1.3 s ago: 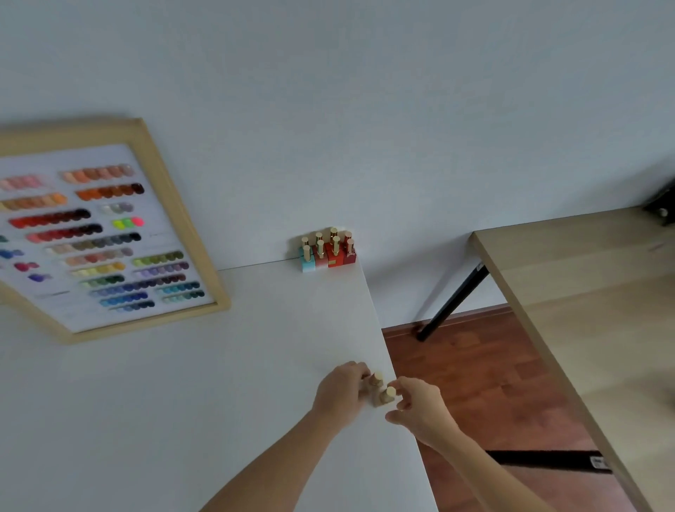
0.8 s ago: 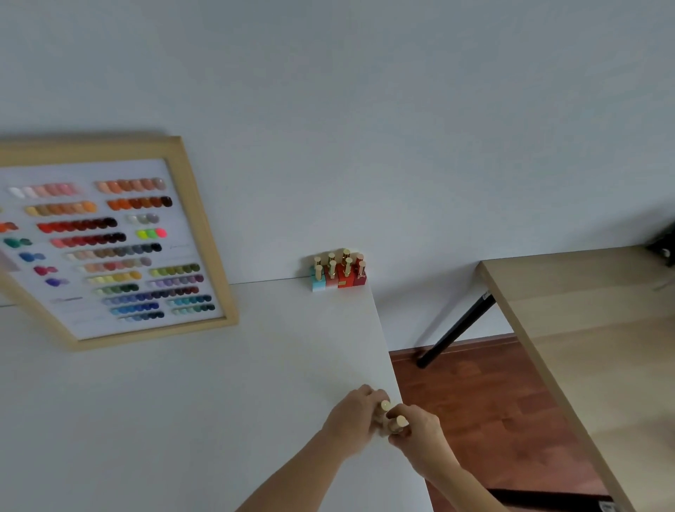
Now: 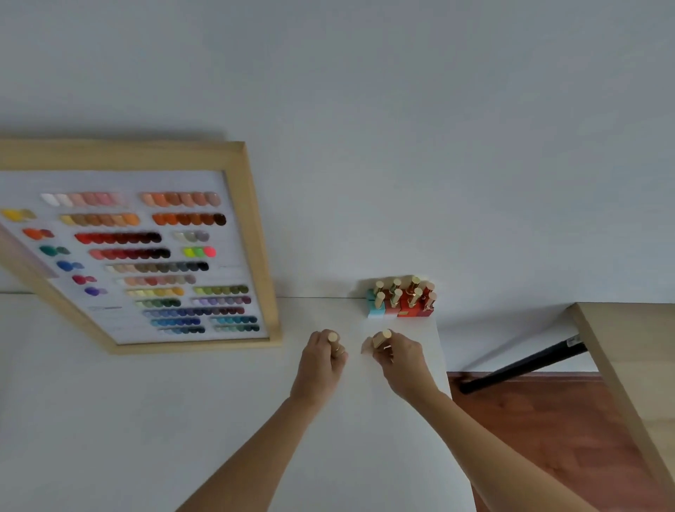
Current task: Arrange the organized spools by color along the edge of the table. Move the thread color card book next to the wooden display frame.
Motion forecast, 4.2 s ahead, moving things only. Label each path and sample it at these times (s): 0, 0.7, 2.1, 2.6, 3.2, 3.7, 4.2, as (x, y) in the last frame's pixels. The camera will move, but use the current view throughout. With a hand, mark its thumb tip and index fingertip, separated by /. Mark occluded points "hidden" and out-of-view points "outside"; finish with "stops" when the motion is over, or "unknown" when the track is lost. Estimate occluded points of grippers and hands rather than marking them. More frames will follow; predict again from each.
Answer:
beige bottle with gold cap: (333, 344) (350, 335) (366, 306) (366, 306) (366, 306) hidden hidden
beige bottle with gold cap: (379, 340) (359, 319) (366, 289) (366, 289) hidden hidden hidden
left hand: (341, 346)/(338, 340) (356, 348)/(344, 316) (361, 329)/(346, 312) (328, 363)/(309, 325) outside outside outside
right hand: (377, 347)/(377, 344) (384, 331)/(384, 320) (431, 327)/(442, 308) (438, 354)/(436, 334) (190, 394)/(193, 371) outside outside

